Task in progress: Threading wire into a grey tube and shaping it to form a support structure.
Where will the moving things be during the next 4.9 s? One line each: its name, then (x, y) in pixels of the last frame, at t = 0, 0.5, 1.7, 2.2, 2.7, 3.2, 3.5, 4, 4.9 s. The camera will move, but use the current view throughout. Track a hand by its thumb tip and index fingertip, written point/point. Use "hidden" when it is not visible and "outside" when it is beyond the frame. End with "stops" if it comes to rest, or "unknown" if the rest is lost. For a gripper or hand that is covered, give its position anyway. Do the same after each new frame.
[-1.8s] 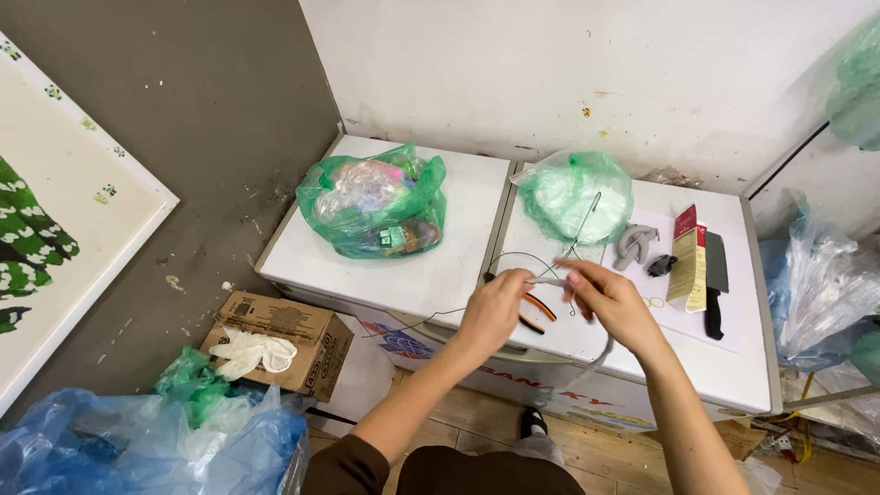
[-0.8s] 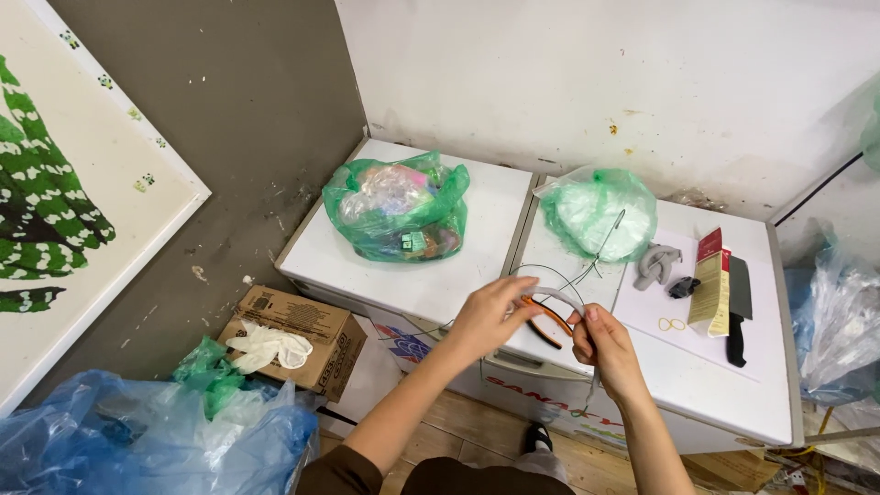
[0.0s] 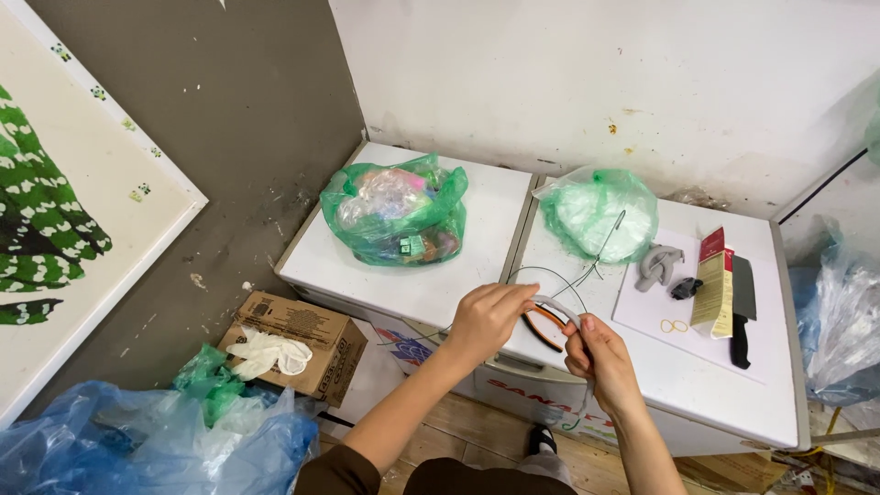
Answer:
grey tube with wire inside: (540, 298) (539, 301) (469, 295) (479, 298) (483, 291) (466, 298) (493, 322) (477, 302) (505, 333)
left hand: (533, 305)/(535, 285) (538, 307)/(536, 286) (461, 272)/(464, 264) (530, 357)/(542, 352) (518, 340)/(528, 337) (504, 323)/(510, 322) (495, 304)/(498, 301) (481, 293)/(481, 276) (548, 399)/(552, 369)
right hand: (590, 318)/(567, 336) (588, 324)/(564, 340) (524, 407)/(517, 388) (534, 390)/(525, 400) (534, 398)/(525, 406) (534, 411)/(527, 420) (539, 418)/(533, 427) (541, 430)/(535, 436) (565, 399)/(557, 403)

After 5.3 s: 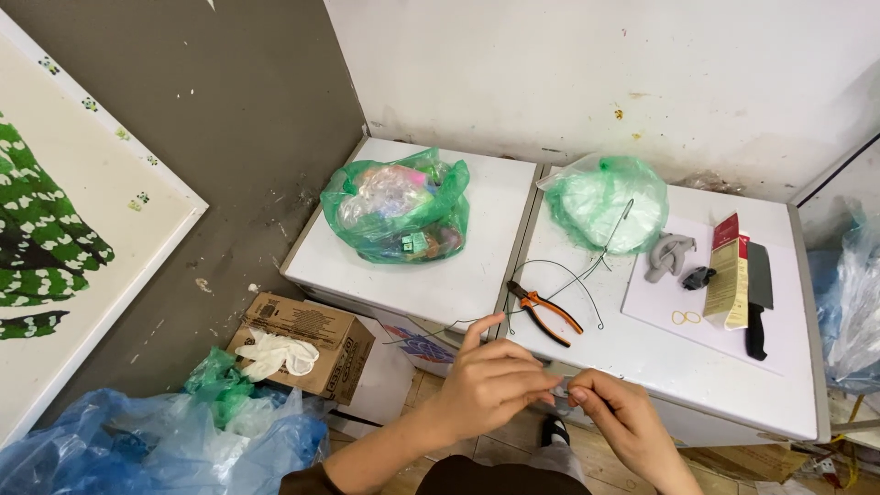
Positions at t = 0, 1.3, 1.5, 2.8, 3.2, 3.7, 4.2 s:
grey tube with wire inside: (557, 392) (544, 383) (532, 383) (537, 370) (537, 361) (542, 351) (552, 335)
left hand: (553, 406)/(555, 379) (534, 396)/(532, 378) (535, 405)/(529, 378) (519, 385)/(515, 373) (521, 379)/(519, 365) (521, 377)/(516, 345) (516, 358)/(512, 344)
right hand: (577, 391)/(574, 400) (646, 394)/(636, 403) (663, 396)/(647, 400) (714, 391)/(689, 401) (723, 390)/(698, 405) (723, 389)/(695, 398) (696, 385)/(670, 402)

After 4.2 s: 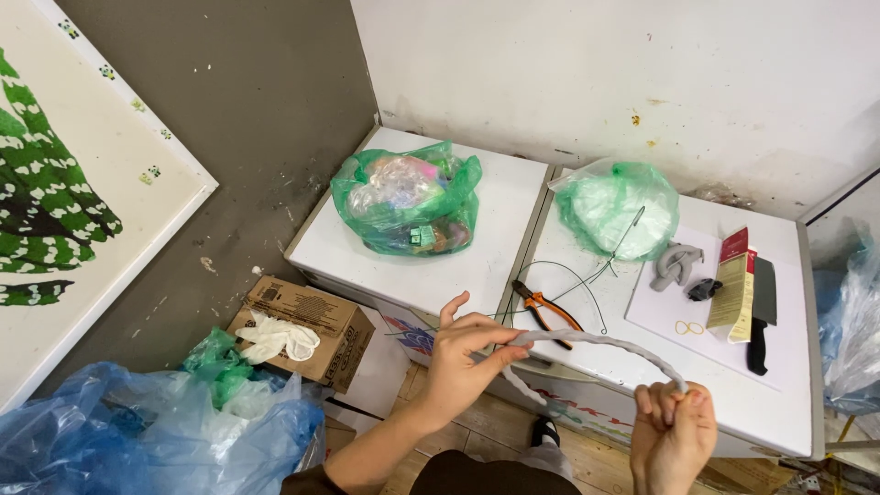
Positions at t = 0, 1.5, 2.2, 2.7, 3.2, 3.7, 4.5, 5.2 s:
grey tube with wire inside: (561, 334) (580, 288) (597, 273) (608, 262) (589, 243) (515, 291) (532, 315) (526, 323)
left hand: (525, 355)/(522, 341) (508, 335)/(514, 328) (514, 331)/(525, 321) (524, 342)/(530, 310) (496, 300)/(509, 292) (499, 265)/(515, 283) (522, 302)/(511, 334) (551, 321)/(522, 312)
right hand: (700, 392)/(674, 406) (646, 398)/(624, 402) (648, 400)/(626, 401) (652, 399)/(629, 398) (618, 391)/(603, 372) (593, 396)/(575, 389) (619, 385)/(600, 385) (594, 376)/(581, 373)

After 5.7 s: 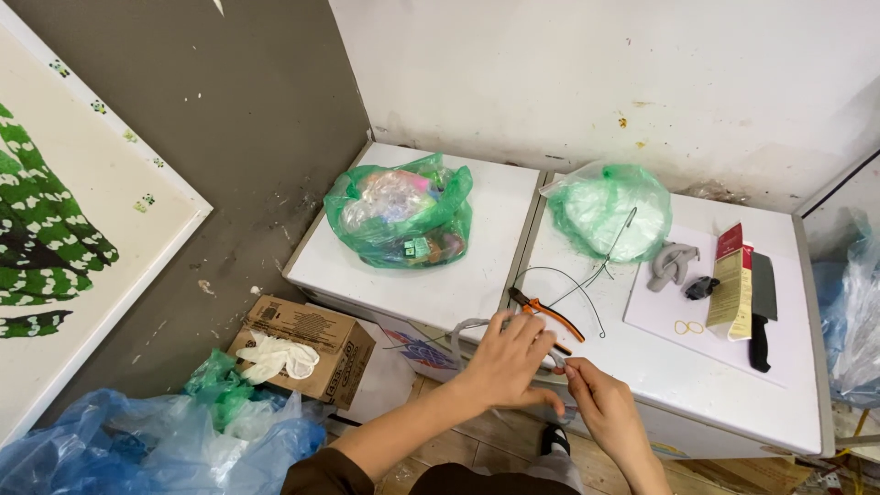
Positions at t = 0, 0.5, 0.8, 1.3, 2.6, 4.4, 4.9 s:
grey tube with wire inside: (477, 323) (483, 320) (480, 325) (521, 322) (521, 285) (628, 290) hidden
green plastic bag of colourful items: (399, 213) (399, 213) (399, 213) (399, 213) (399, 213) (399, 213) (388, 191)
left hand: (573, 410)/(547, 338) (566, 434)/(569, 341) (538, 346)/(536, 321) (527, 333)/(524, 307) (501, 313)/(482, 262) (429, 286)/(422, 279) (364, 232)/(341, 227)
right hand: (571, 372)/(566, 369) (574, 369)/(566, 367) (580, 367)/(570, 368) (585, 368)/(573, 370) (617, 372)/(595, 374) (693, 376)/(678, 373) unknown

